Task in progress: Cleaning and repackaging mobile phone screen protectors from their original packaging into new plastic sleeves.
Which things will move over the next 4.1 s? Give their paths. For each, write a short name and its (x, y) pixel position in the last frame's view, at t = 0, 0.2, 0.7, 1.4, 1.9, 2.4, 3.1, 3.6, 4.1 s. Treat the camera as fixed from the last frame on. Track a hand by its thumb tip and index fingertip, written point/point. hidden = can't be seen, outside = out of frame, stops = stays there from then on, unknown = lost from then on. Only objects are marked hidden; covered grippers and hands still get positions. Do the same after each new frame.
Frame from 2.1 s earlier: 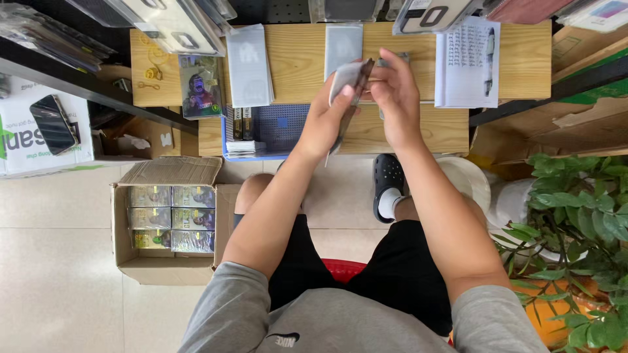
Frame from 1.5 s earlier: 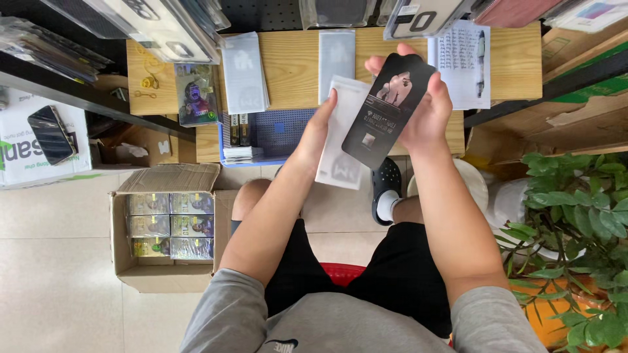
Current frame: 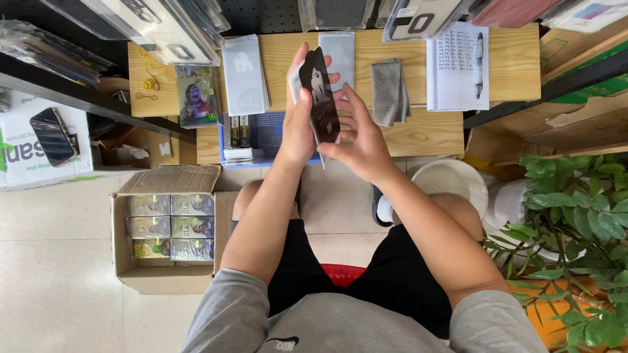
black screen protector with gorilla print: (321, 96) (320, 98) (325, 97) (315, 102) (323, 114) (345, 137) (344, 132) (342, 117) (342, 122)
translucent white plastic sleeve: (297, 86) (298, 87) (302, 87) (293, 53) (297, 66) (332, 86) (331, 86) (338, 70) (336, 69)
gray cleaning cloth: (390, 92) (390, 92) (390, 92) (387, 93) (384, 90) (350, 84) (357, 86) (353, 105) (356, 107)
left hand: (305, 93)/(305, 49) (304, 95)/(300, 49) (319, 95)/(320, 65) (274, 83)/(349, 85) (281, 81)/(357, 97) (345, 91)/(352, 87) (345, 98)/(357, 83) (335, 93)/(354, 80) (327, 88)/(357, 84)
right hand: (322, 146)/(346, 86) (317, 148)/(340, 89) (322, 145)/(333, 94) (391, 86)/(406, 79) (379, 85)/(387, 89) (366, 91)/(363, 87) (368, 101)/(354, 94) (345, 120)/(328, 116) (343, 121)/(328, 112)

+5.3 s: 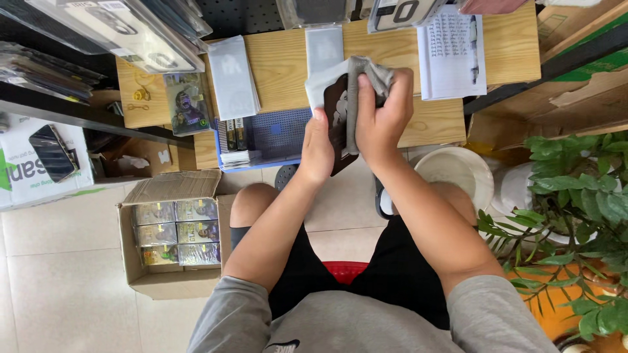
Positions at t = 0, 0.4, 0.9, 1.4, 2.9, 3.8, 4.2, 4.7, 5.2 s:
black screen protector with gorilla print: (339, 123) (291, 97) (342, 116) (337, 134) (325, 112) (282, 90) (271, 91) (339, 124) (339, 131)
translucent white plastic sleeve: (322, 86) (258, 61) (329, 84) (328, 80) (314, 65) (249, 49) (225, 52) (325, 73) (327, 71)
gray cleaning cloth: (365, 93) (324, 137) (365, 87) (341, 107) (336, 92) (316, 128) (322, 152) (345, 97) (349, 97)
left hand: (320, 108)/(350, 89) (260, 88)/(297, 64) (321, 104)/(345, 81) (327, 104)/(348, 94) (313, 96)/(336, 85) (248, 82)/(302, 68) (231, 90)/(269, 58) (327, 108)/(343, 79) (327, 105)/(345, 82)
right hand: (368, 77)/(379, 80) (323, 123)/(336, 123) (369, 72)/(377, 71) (346, 95)/(358, 91) (324, 116)/(311, 103) (305, 154)/(293, 149) (325, 146)/(313, 138) (340, 121)/(335, 100) (335, 120)/(328, 98)

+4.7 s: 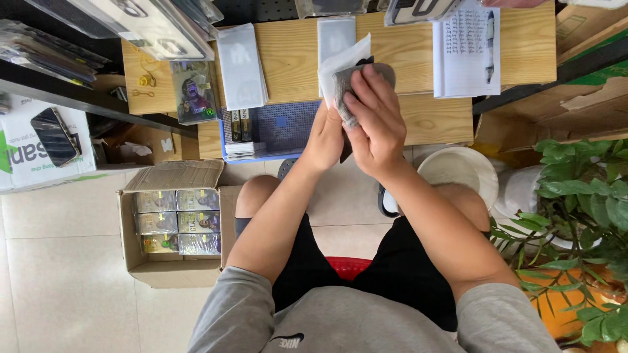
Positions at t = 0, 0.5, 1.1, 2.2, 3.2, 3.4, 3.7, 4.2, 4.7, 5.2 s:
black screen protector with gorilla print: (349, 118) (349, 125) (335, 98) (285, 76) (340, 136) (324, 72) (290, 76) (274, 74) (298, 91) (308, 101)
translucent white plastic sleeve: (339, 65) (340, 63) (317, 55) (236, 40) (327, 56) (302, 48) (256, 33) (231, 26) (274, 28) (285, 39)
gray cleaning cloth: (359, 90) (366, 91) (354, 89) (345, 126) (354, 82) (341, 95) (320, 122) (341, 148) (391, 79) (386, 67)
left hand: (339, 101)/(356, 71) (339, 98)/(358, 75) (320, 84)/(344, 79) (245, 68)/(285, 36) (322, 91)/(347, 76) (301, 83)/(331, 81) (254, 67)/(305, 49) (230, 65)/(273, 32) (255, 69)/(312, 51) (264, 74)/(330, 59)
right hand: (352, 115)/(348, 93) (347, 114)/(341, 91) (337, 116)/(326, 98) (355, 108)/(346, 95) (343, 112)/(327, 90) (326, 125)/(311, 110) (306, 146)/(295, 141) (344, 127)/(333, 118) (394, 74)/(404, 54) (400, 63)/(406, 39)

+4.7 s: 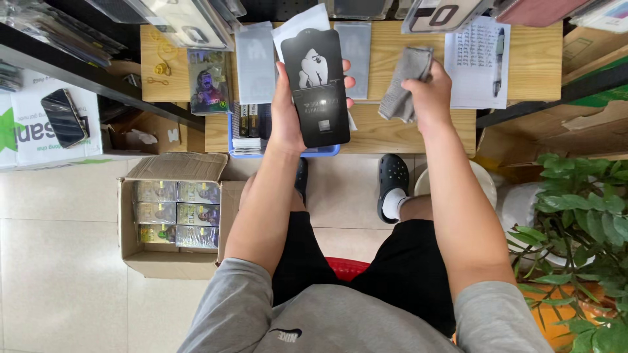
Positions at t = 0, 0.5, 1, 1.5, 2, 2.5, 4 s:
black screen protector with gorilla print: (317, 88) (326, 98) (363, 81) (409, 95) (427, 95) (422, 99) (420, 92)
translucent white plastic sleeve: (299, 25) (310, 37) (352, 64) (341, 74) (345, 95) (350, 100) (344, 113)
gray cleaning cloth: (405, 84) (400, 73) (428, 50) stops
left hand: (278, 64)/(333, 51) (287, 69)/(350, 60) (345, 80)/(365, 74) (338, 80)/(356, 83) (338, 73)/(330, 98) (348, 81)/(330, 102) (339, 88)/(340, 87)
right hand: (407, 81)/(418, 62) (414, 71)/(421, 48) (376, 87)/(386, 55) (444, 62)/(414, 42) (474, 68)/(430, 45) (467, 69)/(423, 50) (446, 59)/(426, 42)

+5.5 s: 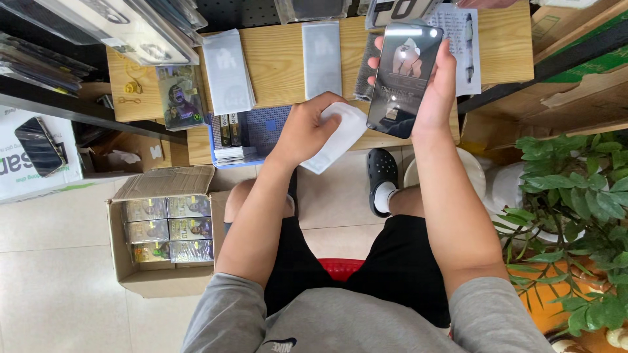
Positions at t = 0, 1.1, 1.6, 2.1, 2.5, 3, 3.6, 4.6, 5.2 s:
black screen protector with gorilla print: (403, 80) (401, 84) (402, 76) (402, 74) (394, 71) (397, 68) (380, 75) hidden hidden
translucent white plastic sleeve: (334, 137) (347, 131) (355, 168) (360, 167) (359, 160) (363, 149) (356, 128) (345, 120) (312, 94)
left hand: (334, 119)/(347, 108) (351, 124)/(351, 128) (369, 129)/(369, 133) (365, 118)/(378, 126) (358, 109)/(372, 113) (354, 109)/(352, 117) (342, 101)/(341, 103) (350, 107)/(344, 101) (301, 81)/(292, 76)
right hand: (444, 42)/(388, 34) (440, 44)/(382, 39) (448, 40)/(380, 34) (451, 38)/(388, 30) (434, 43)/(381, 34) (441, 43)/(419, 18) (417, 67)/(411, 41) (357, 97)/(353, 87) (333, 130)/(340, 127)

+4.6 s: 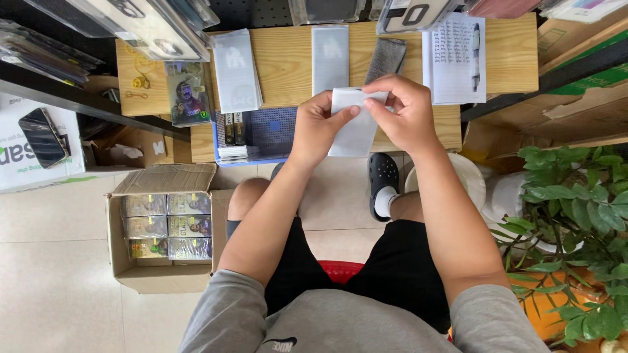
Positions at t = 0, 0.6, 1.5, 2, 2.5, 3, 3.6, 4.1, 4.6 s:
translucent white plastic sleeve: (353, 122) (321, 94) (340, 87) (342, 84) (330, 85) (345, 88) (340, 83) (339, 68) (331, 65)
left hand: (358, 109)/(353, 103) (310, 81)/(302, 76) (329, 90)/(301, 89) (306, 82)/(304, 72) (298, 81)/(261, 45) (337, 92)/(304, 64) (312, 81)/(289, 54) (279, 72)/(258, 56) (248, 75)/(237, 63)
right hand: (366, 99)/(363, 89) (340, 131)/(347, 128) (347, 90)/(382, 84) (367, 82)/(373, 76) (349, 104)/(362, 62) (346, 92)/(377, 84) (367, 87)/(370, 71) (359, 93)/(353, 73) (328, 104)/(328, 83)

